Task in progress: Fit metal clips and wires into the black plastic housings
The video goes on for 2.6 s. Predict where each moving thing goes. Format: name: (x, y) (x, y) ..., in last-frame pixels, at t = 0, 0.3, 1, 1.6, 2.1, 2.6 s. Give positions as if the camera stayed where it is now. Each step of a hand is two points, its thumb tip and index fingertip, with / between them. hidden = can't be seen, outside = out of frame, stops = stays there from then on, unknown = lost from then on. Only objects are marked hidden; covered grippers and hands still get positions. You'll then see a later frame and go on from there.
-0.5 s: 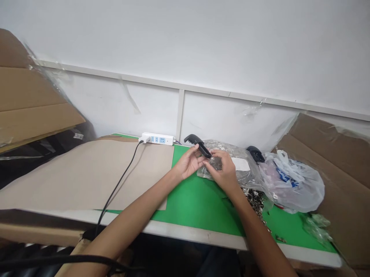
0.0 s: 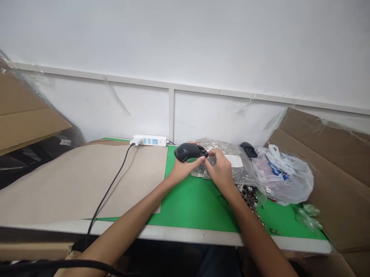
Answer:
left hand: (205, 156)/(196, 142) (205, 157)/(198, 143) (204, 156)/(195, 142) (188, 145)/(198, 147) (189, 151)/(200, 154) (189, 150)/(198, 153)
right hand: (206, 157)/(208, 154) (207, 158)/(206, 154) (204, 158)/(205, 155) (198, 161)/(207, 149) (199, 165)/(200, 160) (198, 165)/(199, 158)

